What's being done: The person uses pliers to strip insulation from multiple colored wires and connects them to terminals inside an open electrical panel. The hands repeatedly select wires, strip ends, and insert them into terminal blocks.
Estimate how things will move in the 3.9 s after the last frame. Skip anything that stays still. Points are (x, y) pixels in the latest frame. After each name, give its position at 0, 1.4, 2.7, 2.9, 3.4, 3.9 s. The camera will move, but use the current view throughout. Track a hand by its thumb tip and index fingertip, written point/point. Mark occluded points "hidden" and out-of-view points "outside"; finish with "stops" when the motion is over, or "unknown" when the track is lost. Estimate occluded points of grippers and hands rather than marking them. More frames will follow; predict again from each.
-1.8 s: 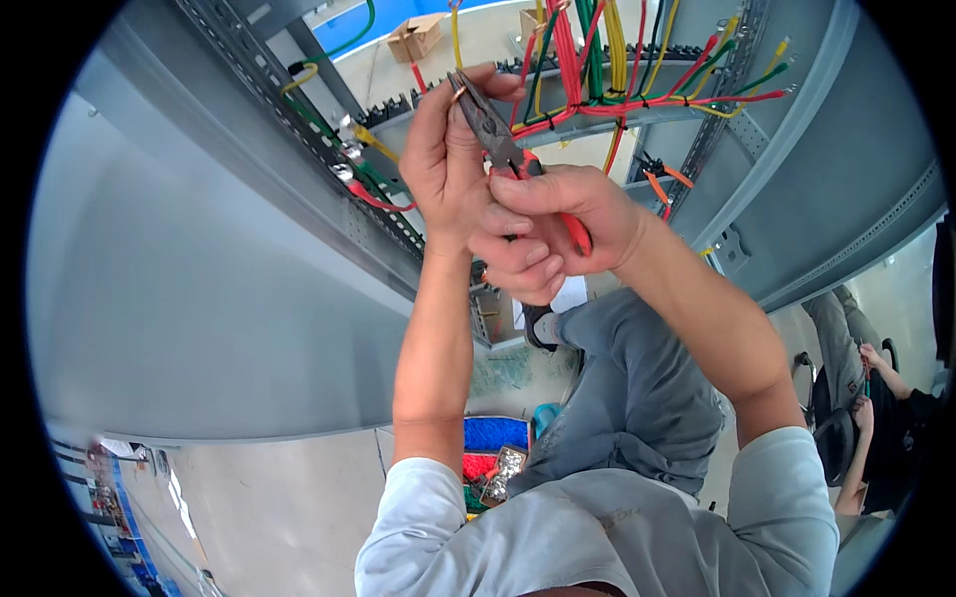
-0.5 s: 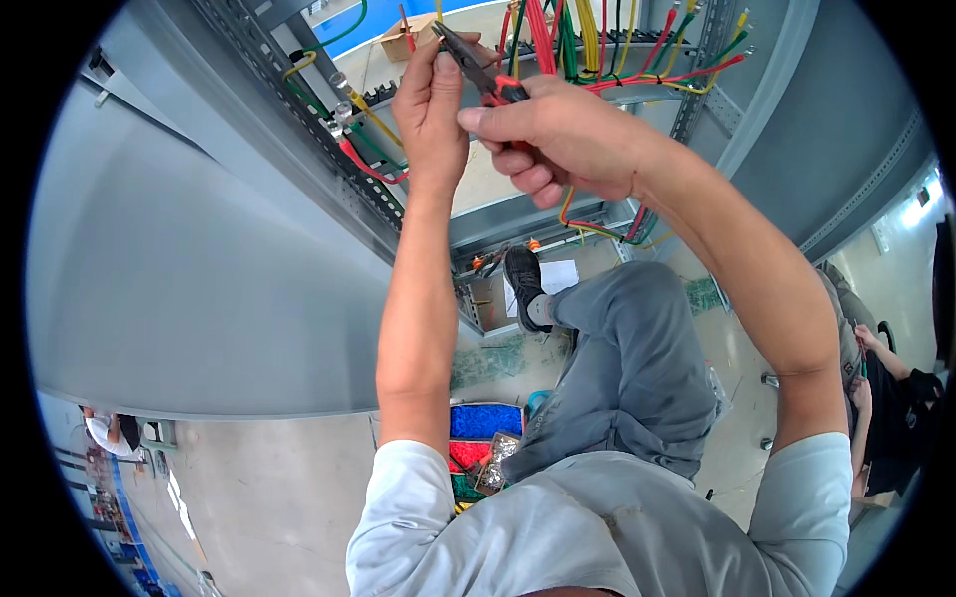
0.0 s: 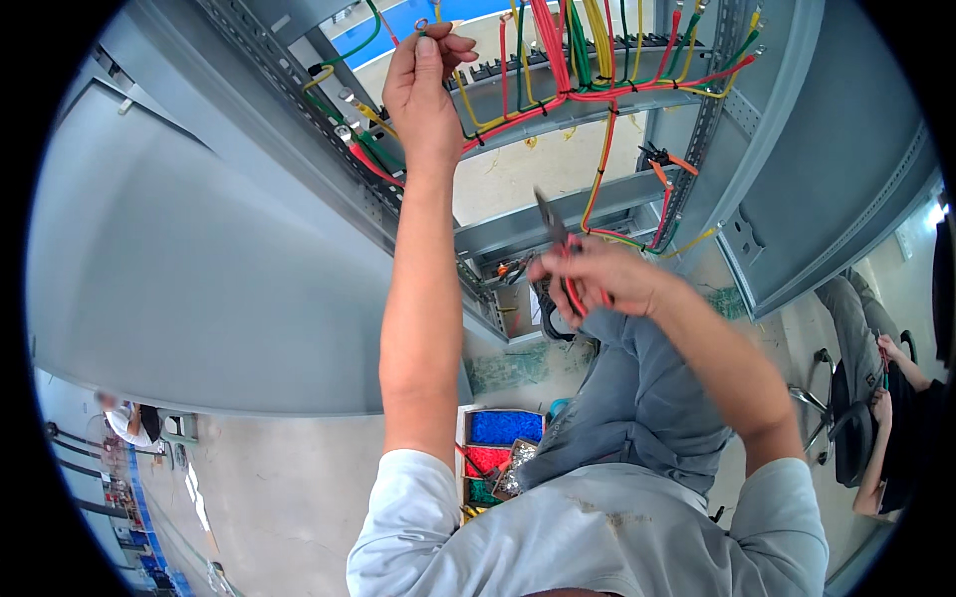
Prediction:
red-handled needle-nose pliers: (563, 251) (505, 143) (534, 134) (529, 132) (524, 143) (479, 169)
green wire with looped end: (427, 45) (448, 65) stops
red wire with stripped end: (391, 33) (442, 102) (455, 118) (455, 120) (447, 125) (425, 132)
left hand: (426, 41)/(449, 29) (445, 97)/(455, 76) (480, 123)/(493, 75) (471, 112)/(489, 78) (465, 119)/(483, 91) (443, 128)/(466, 94)
right hand: (547, 261)/(538, 277) (494, 165)/(487, 202) (535, 158)/(555, 141) (538, 153)/(555, 136) (522, 175)/(539, 156) (462, 202)/(477, 229)

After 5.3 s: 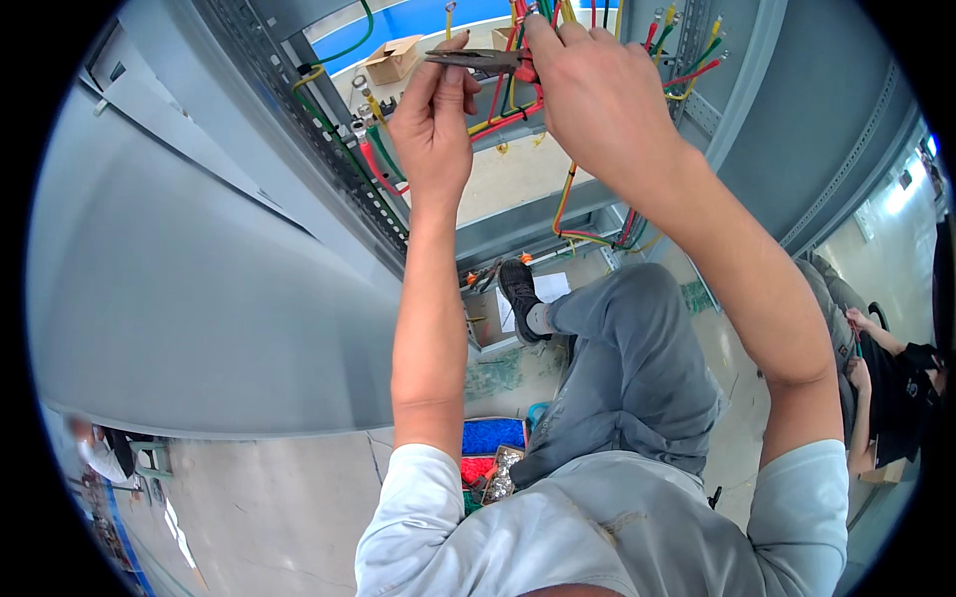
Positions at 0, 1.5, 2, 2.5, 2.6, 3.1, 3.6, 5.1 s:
red-handled needle-nose pliers: (511, 63) (467, 131) (493, 84) (483, 83) (486, 87) (484, 124) (564, 277) hidden
red wire with stripped end: (445, 78) (425, 86) (419, 69) (432, 74) (432, 77) (426, 114) hidden (435, 105)
left hand: (458, 68)/(462, 36) (429, 83)/(438, 54) (423, 67)/(438, 49) (432, 74)/(436, 49) (431, 79)/(439, 54) (405, 63)/(420, 44) (402, 57)/(407, 45) (436, 152)/(418, 135)
right hand: (558, 72)/(556, 50) (447, 136)/(460, 184) (494, 105)/(528, 126) (478, 107)/(512, 114) (474, 123)/(510, 135) (466, 149)/(471, 182) (555, 295)/(540, 308) (777, 313)/(766, 302)

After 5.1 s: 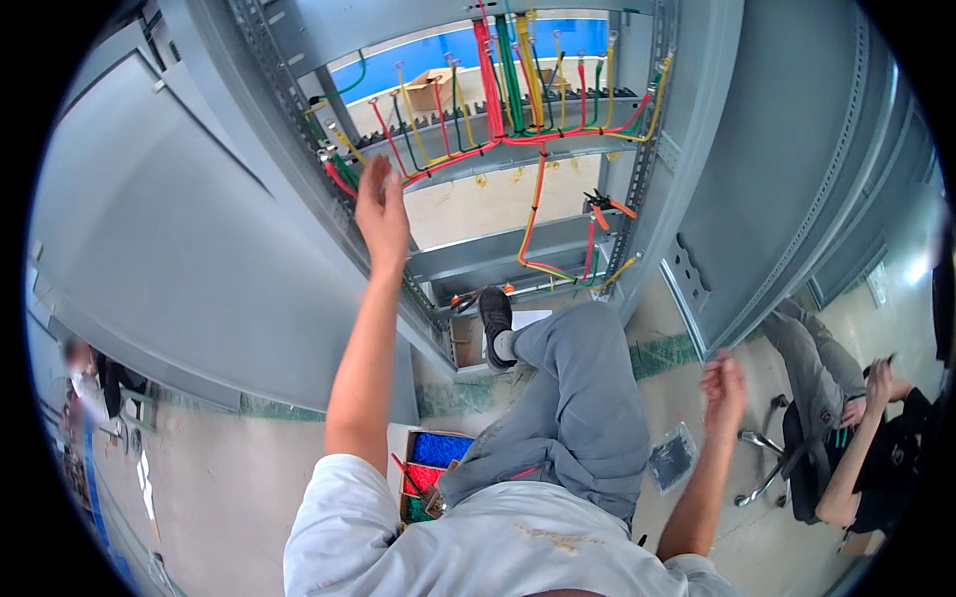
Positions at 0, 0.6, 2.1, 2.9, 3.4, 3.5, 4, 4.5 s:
left hand: (397, 178)/(389, 163) (370, 207)/(364, 202) (411, 223)/(424, 219) (495, 420)/(497, 419) (478, 396)/(477, 390) (472, 398)/(468, 390) (464, 396)/(459, 388) (450, 344)/(449, 329)
right hand: (732, 362)/(724, 351) (614, 363)/(607, 360) (626, 358)/(618, 358) (608, 374)/(600, 371) (653, 396)/(646, 390) (662, 394)/(655, 389) (638, 366)/(636, 363) (639, 365)/(639, 362)

